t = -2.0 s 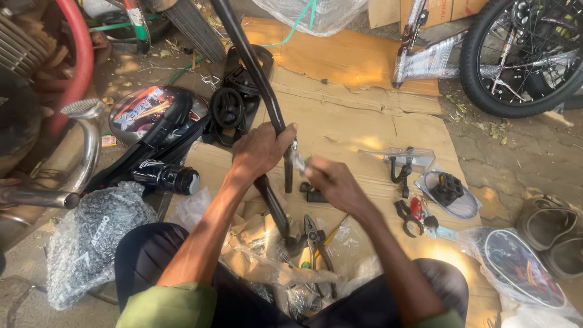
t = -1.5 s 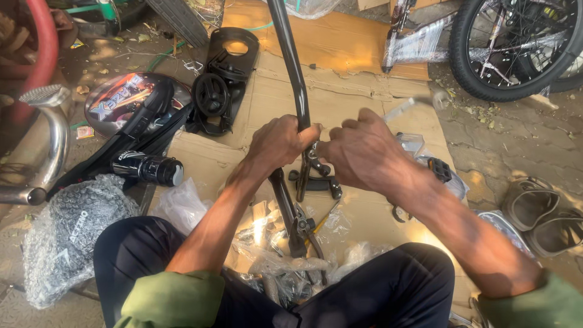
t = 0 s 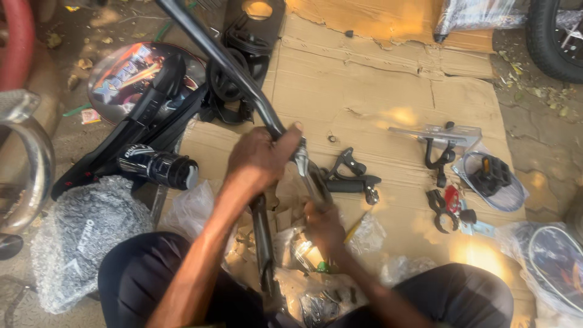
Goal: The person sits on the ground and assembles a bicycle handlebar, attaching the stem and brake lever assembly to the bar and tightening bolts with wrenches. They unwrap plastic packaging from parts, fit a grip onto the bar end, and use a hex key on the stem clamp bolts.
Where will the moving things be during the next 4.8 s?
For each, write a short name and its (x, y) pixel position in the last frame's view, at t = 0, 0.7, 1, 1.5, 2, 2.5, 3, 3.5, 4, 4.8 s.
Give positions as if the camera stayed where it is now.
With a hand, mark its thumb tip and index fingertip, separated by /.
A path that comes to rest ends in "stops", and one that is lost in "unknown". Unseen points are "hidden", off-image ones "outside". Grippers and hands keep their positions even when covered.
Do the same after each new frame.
black handlebar with stem: (288, 146) (326, 140) (331, 141) (322, 151) (298, 137) (328, 137) (330, 129) (336, 136) (309, 156) (309, 171)
silver socket wrench: (314, 189) (347, 191) (460, 170) (410, 165) (332, 178) (336, 185) (375, 199) (477, 164) (399, 162) (402, 191)
left hand: (297, 128)/(283, 162) (349, 131)/(328, 145) (352, 133)/(333, 148) (337, 135)/(318, 152) (311, 115)/(293, 142) (345, 123)/(322, 138) (347, 118)/(324, 140) (355, 128)/(328, 142) (327, 137)/(307, 156) (326, 158)/(304, 181)
right hand: (310, 197)/(305, 205) (343, 197)/(340, 193) (375, 167)/(374, 164) (438, 167)/(468, 162) (335, 189)/(340, 207) (308, 184)/(310, 197) (360, 164)/(366, 161) (369, 160)/(374, 157) (443, 153)/(460, 136) (453, 191)/(471, 199)

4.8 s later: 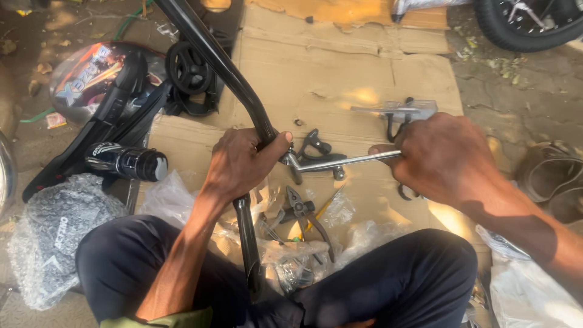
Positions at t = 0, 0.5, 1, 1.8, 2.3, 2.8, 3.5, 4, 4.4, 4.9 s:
black handlebar with stem: (273, 150) (286, 135) (271, 114) (300, 125) (298, 141) (300, 156) stops
silver socket wrench: (355, 159) (358, 158) (346, 206) (335, 237) stops
left hand: (286, 137)/(271, 160) (303, 124)/(286, 138) (280, 98)/(268, 89) (293, 33)/(270, 36) (257, 32)/(259, 47) (276, 38)/(274, 51) (299, 45)/(278, 39) (303, 52)/(280, 35) stops
right hand: (404, 157)/(420, 162) (383, 157)/(402, 155) (352, 206)/(364, 197) (310, 122)/(305, 120) (315, 161)/(329, 149) (333, 157)/(319, 175) (340, 160)/(324, 176) (333, 159)/(328, 177) (340, 157)/(324, 175) (338, 155)/(322, 173)

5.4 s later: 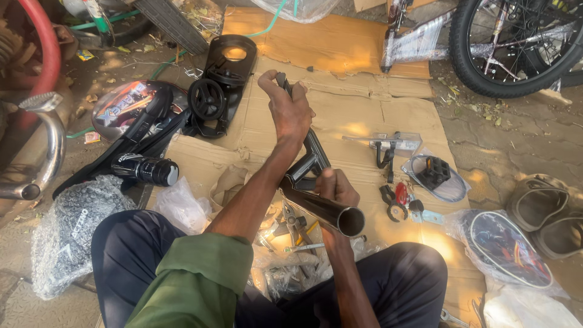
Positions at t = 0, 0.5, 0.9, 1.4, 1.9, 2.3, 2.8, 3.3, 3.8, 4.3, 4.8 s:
black handlebar with stem: (296, 172) (294, 172) (291, 171) (257, 196) (255, 194) (247, 181) (268, 191) (271, 192) (275, 196) (270, 204) (268, 207)
small black round cap: hidden hidden hidden hidden (313, 180) (338, 184) (344, 163) (314, 134) (316, 135) (312, 138) (316, 137)
left hand: (299, 85)/(278, 75) (297, 82)/(278, 74) (294, 79)/(276, 76) (274, 95)/(276, 106) (247, 88)/(254, 100) (277, 114)/(272, 115) (306, 153)/(307, 134) (319, 149)/(322, 146) (319, 148)/(323, 147) (316, 153)/(319, 150) (316, 160)/(317, 137)
right hand: (329, 169)/(320, 186) (321, 170)/(324, 181) (330, 166)/(316, 191) (286, 172)/(288, 165) (310, 186)/(313, 173) (340, 192)/(337, 172) (355, 168)/(348, 156) (309, 143)/(312, 124) (310, 145)/(314, 131) (302, 143)/(311, 129) (309, 150)/(313, 138)

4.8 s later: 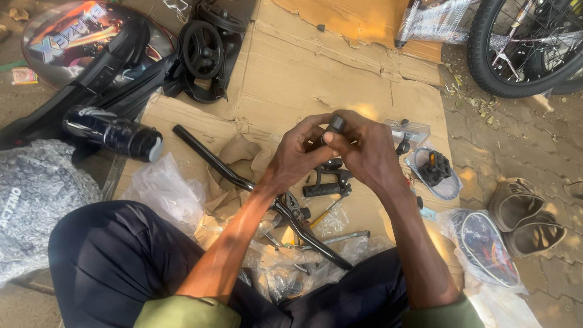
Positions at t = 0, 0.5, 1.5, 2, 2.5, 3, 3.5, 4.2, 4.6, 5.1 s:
black handlebar with stem: (269, 199) (272, 197) (271, 199) (278, 203) (271, 202) (268, 223) (264, 226) (292, 165) (312, 122) (311, 102)
small black round cap: (337, 123) (339, 125) (336, 125) (330, 133) (319, 148) hidden hidden hidden (295, 157) (299, 124)
left hand: (332, 151)/(335, 122) (328, 136)/(335, 133) (326, 131)/(333, 129) (295, 120)/(316, 130) (284, 119)/(308, 117) (310, 138)/(316, 123) (306, 140)/(308, 116) (326, 102)/(321, 67) (259, 122)/(240, 93) (251, 224)/(241, 192)
right hand: (328, 138)/(331, 123) (328, 143)/(330, 108) (316, 154)/(343, 103) (336, 129)/(325, 128) (310, 153)/(312, 143) (285, 173)/(284, 165) (276, 175)/(280, 170) (322, 197)/(319, 184) (346, 132)/(349, 148) (334, 124)/(342, 112)

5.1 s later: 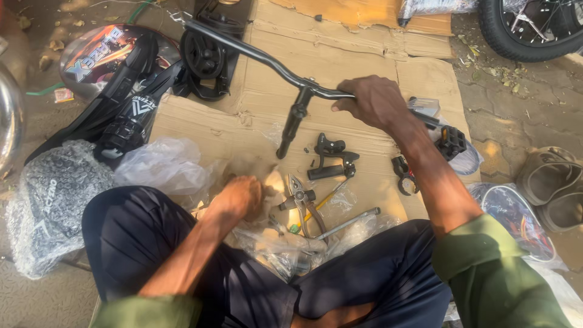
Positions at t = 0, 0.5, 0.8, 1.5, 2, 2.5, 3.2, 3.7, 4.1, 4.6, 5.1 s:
black handlebar with stem: (308, 88) (263, 98) (244, 100) (243, 100) (279, 115) (272, 113) (273, 116) (274, 114) (274, 118) (278, 120) (272, 122)
small black round cap: (299, 111) (260, 127) (231, 139) (231, 139) (275, 154) (266, 152) (268, 153) (269, 153) hidden hidden hidden
black brake lever: (346, 160) (346, 160) (346, 160) (364, 175) (394, 171) (460, 99) (401, 51) (391, 48) (330, 78) (342, 80) (332, 83)
black ribbed rubber grip: (326, 172) (326, 172) (326, 172) (326, 172) (326, 172) (326, 172) (326, 172) (326, 172) (326, 172) (331, 179) (437, 138)
left hand: (265, 209)/(254, 181) (267, 165)/(257, 146) (371, 108)/(348, 84) (352, 84)/(336, 91) (382, 99)/(374, 100) (373, 97)/(357, 102) (369, 97)/(359, 102) (360, 96)/(351, 78) (331, 118)/(316, 72) (354, 130)/(341, 64) (339, 109)/(325, 83)
right hand: (332, 107)/(340, 95) (293, 102)/(303, 93) (252, 123)/(250, 109) (359, 177)/(366, 179) (386, 184)/(392, 178) (473, 76)/(453, 82) (390, 35)/(377, 53) (397, 66)/(377, 58) (326, 121)/(333, 103) (337, 192)/(345, 176) (442, 152)/(454, 131)

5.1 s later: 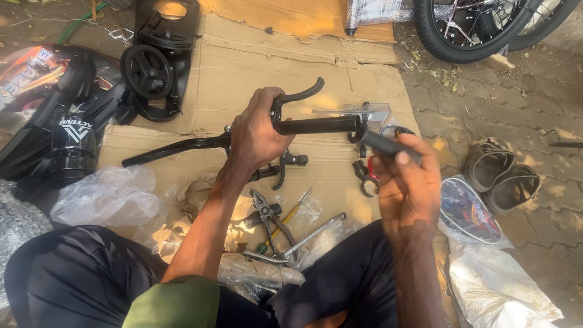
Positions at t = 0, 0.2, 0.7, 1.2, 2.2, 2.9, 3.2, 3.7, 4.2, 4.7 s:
black handlebar with stem: (231, 140) (230, 142) (228, 148) (230, 146) (232, 146) (232, 147) (232, 140) (229, 125) (229, 129) (229, 132)
black brake lever: (287, 98) (287, 103) (286, 112) (292, 109) (293, 111) (300, 114) (284, 95) (246, 108) (260, 98) (275, 87)
black ribbed rubber grip: (390, 147) (393, 144) (390, 146) (382, 156) (383, 152) (348, 152) (337, 124) (277, 103) (299, 103) (324, 103)
left hand: (298, 122)/(281, 97) (296, 126)/(282, 100) (283, 131)/(278, 105) (295, 132)/(283, 105) (296, 139)/(278, 109) (295, 135)/(282, 108) (284, 130)/(271, 93) (247, 108)/(239, 98) unknown
right hand: (397, 158)/(405, 137) (400, 158)/(408, 135) (400, 151)/(393, 134) (382, 177)/(384, 135) (379, 170)/(373, 133) (324, 148)/(337, 168) (323, 93)/(300, 116) (464, 310)/(465, 309) outside/(457, 326) (449, 327)/outside

